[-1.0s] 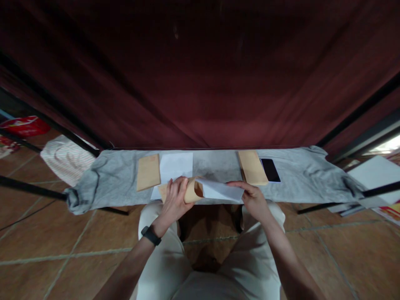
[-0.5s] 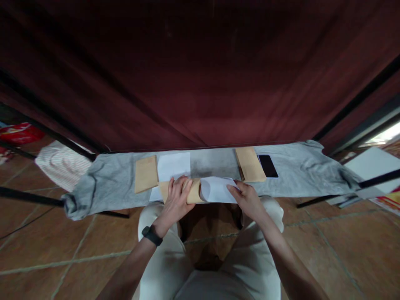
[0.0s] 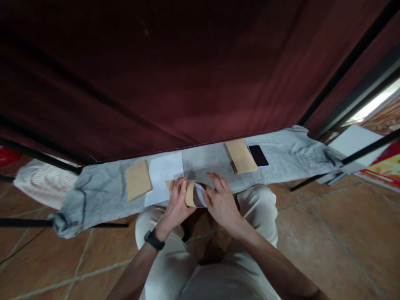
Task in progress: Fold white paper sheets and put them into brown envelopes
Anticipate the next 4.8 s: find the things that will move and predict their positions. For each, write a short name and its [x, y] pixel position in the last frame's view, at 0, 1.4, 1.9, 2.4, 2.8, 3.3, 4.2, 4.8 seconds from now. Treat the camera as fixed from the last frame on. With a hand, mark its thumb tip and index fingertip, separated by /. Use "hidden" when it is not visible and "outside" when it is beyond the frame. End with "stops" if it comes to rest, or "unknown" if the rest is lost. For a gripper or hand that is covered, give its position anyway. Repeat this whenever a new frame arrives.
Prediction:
brown envelope: [186, 193] [191, 186] [196, 177] [195, 177] [195, 175] [198, 176] [205, 169] [205, 168]
folded white paper: [200, 195] [212, 188] [216, 180] [216, 182] [218, 180] [219, 184] hidden hidden
left hand: [196, 202]/[186, 180] [201, 196]/[202, 175] [190, 187]/[193, 187] [200, 185]/[198, 182] [204, 187]/[197, 191] [205, 188]/[200, 191] [208, 183]/[199, 175] [211, 187]/[208, 178]
right hand: [204, 192]/[202, 189] [212, 183]/[210, 187] [215, 180]/[212, 183] [217, 179]/[212, 183] [218, 178]/[214, 177] [223, 175]/[220, 176] [222, 179]/[219, 182] [223, 179]/[223, 181]

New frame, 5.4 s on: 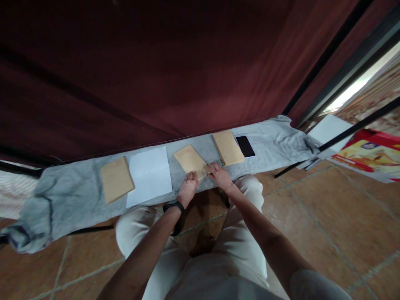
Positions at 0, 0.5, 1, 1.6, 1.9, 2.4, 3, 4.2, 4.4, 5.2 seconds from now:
brown envelope: [191, 162] [191, 162] [191, 162] [191, 162] [191, 162] [191, 164] [190, 163] [195, 162] [196, 163] [199, 165]
left hand: [198, 182]/[198, 176] [197, 182]/[199, 177] [198, 183]/[198, 177] [197, 181]/[197, 177] [195, 181]/[197, 176] [198, 188]/[200, 179] [195, 187]/[197, 180] [201, 183]/[202, 177] [198, 178]/[197, 171] [193, 158]/[191, 152]
right hand: [210, 175]/[207, 168] [213, 173]/[206, 170] [212, 173]/[207, 170] [210, 172]/[208, 173] [209, 171]/[208, 170] [203, 185]/[199, 177] [204, 185]/[199, 177] [206, 173]/[209, 176] stops

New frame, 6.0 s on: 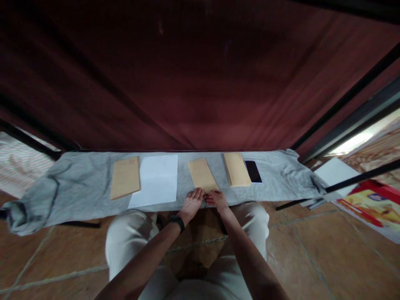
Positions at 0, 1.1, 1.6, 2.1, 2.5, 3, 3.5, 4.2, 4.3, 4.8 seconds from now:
brown envelope: [202, 176] [203, 176] [202, 175] [196, 163] [201, 179] [205, 178] [205, 178] [211, 173] [216, 171] [230, 168]
left hand: [197, 199]/[204, 193] [204, 199]/[209, 194] [210, 194]/[212, 191] [194, 176]/[194, 178] [203, 194]/[200, 195] [198, 193]/[194, 191] [198, 194]/[195, 190] [217, 186]/[213, 186] [218, 185]/[214, 187] [232, 188]/[230, 186]
right hand: [209, 191]/[208, 195] [216, 199]/[213, 191] [217, 198]/[214, 189] [216, 191]/[214, 189] [206, 193]/[206, 195] [214, 198]/[212, 193] [208, 205]/[207, 195] [220, 193]/[216, 189] [226, 189]/[223, 191] [241, 188]/[241, 189]

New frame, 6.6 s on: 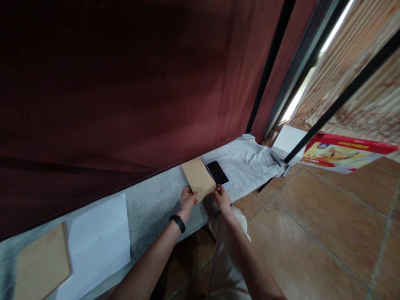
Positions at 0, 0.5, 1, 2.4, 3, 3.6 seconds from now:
left hand: [199, 193]/[193, 189] [198, 194]/[193, 189] [197, 179]/[190, 169] [198, 191]/[196, 179] [203, 216]/[202, 202] [186, 186]/[184, 177]
right hand: [214, 191]/[213, 185] [212, 191]/[213, 186] [208, 189]/[204, 177] [203, 192]/[202, 183] [214, 203]/[210, 193] [216, 203]/[211, 201]

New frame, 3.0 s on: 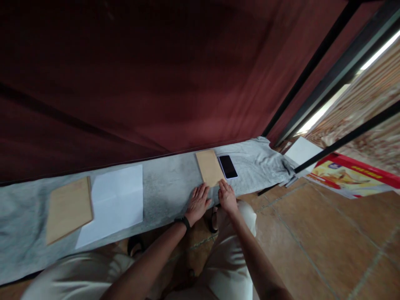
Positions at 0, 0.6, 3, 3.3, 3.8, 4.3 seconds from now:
left hand: [209, 200]/[210, 188] [199, 171]/[198, 162] unknown
right hand: [221, 191]/[219, 182] [223, 192]/[218, 189] [226, 184]/[226, 182] [219, 195]/[219, 189] [186, 205]/[185, 195] [187, 204]/[185, 195]

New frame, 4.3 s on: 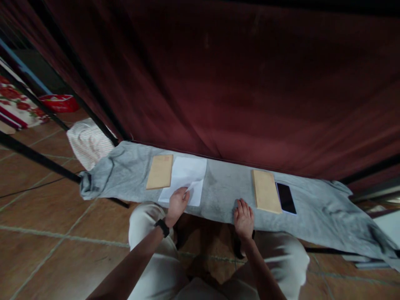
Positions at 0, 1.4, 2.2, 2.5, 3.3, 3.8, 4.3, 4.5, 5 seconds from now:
white paper sheet: [188, 178] [225, 189] stops
left hand: [188, 192]/[191, 192] [206, 208]/[217, 201] [234, 186]/[232, 178] [217, 182]/[215, 174] [211, 177]/[210, 168] [224, 186]/[222, 178] [224, 187]/[224, 178] [222, 186]/[223, 178] [222, 195]/[224, 188]
right hand: [238, 211]/[237, 201] [243, 200]/[241, 192] [225, 201]/[227, 192] [227, 199]/[228, 190] [226, 183]/[227, 176] [227, 177]/[227, 171] [229, 185]/[230, 178] [228, 193]/[230, 185] [226, 195]/[230, 186]

